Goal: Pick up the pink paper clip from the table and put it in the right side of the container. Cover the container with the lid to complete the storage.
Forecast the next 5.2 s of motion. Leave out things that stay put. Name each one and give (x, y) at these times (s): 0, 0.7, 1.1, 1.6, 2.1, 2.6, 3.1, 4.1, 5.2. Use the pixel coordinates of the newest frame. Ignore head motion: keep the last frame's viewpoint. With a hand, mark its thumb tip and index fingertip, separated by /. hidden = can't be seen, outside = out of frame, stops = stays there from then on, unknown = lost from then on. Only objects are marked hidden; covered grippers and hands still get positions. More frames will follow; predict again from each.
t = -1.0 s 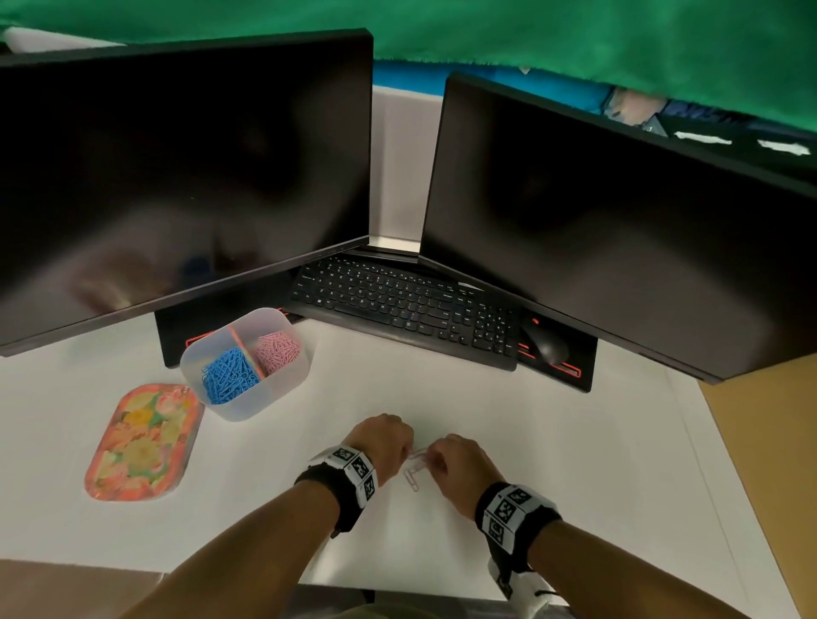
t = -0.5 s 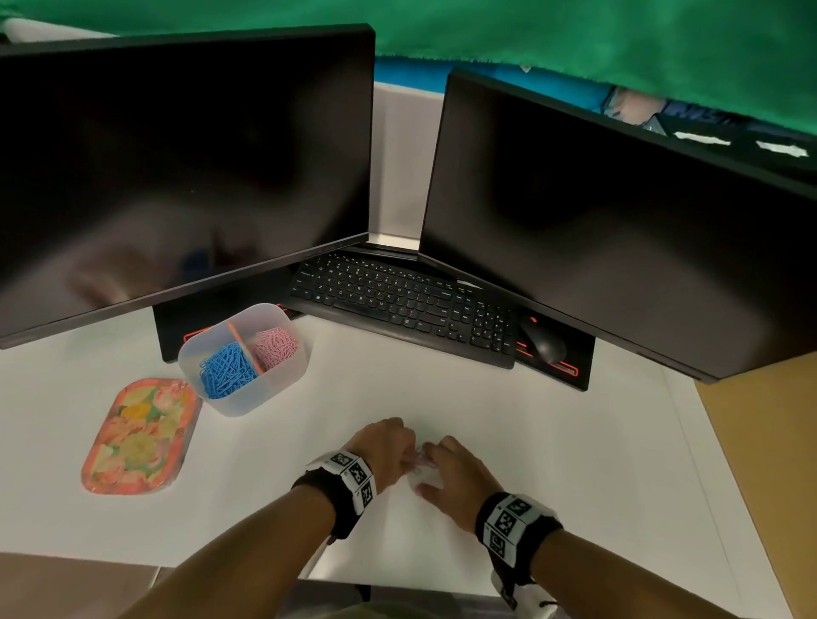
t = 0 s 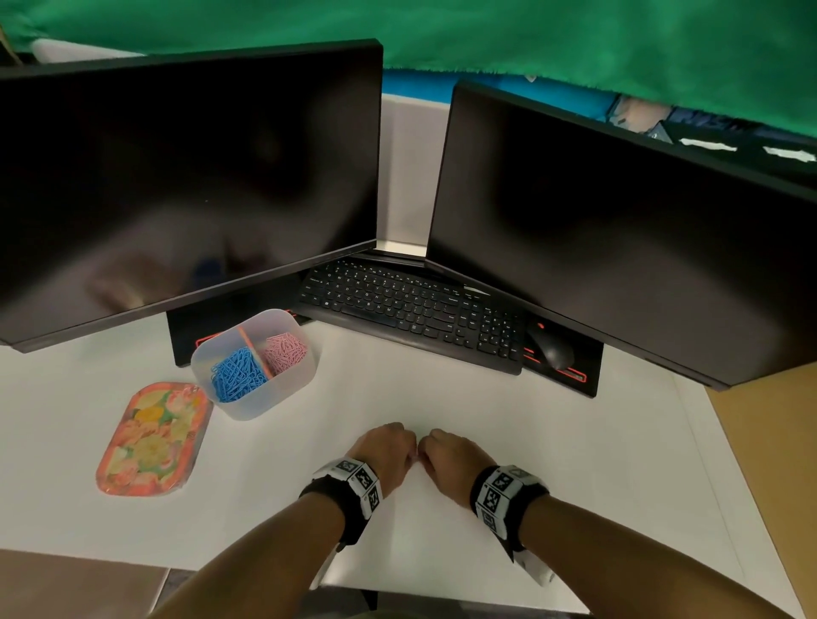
orange floral lid: (154, 438) (154, 438) (154, 438) (154, 438) (154, 438) (154, 438) (154, 438) (179, 356) (273, 344)
left hand: (417, 448)/(412, 446) (372, 417)/(370, 417) (271, 341)/(263, 347) (326, 385)/(326, 391) (384, 463)/(380, 462) (365, 409)/(366, 410) (250, 342)/(257, 348) (190, 401)/(133, 347) (250, 395)/(248, 314)
right hand: (426, 451)/(425, 452) (412, 393)/(415, 404) (287, 331)/(286, 342) (385, 388)/(379, 397) (443, 460)/(434, 456) (427, 458)/(424, 454) (333, 359)/(326, 368) (299, 321)/(296, 324) (299, 331)/(295, 343)

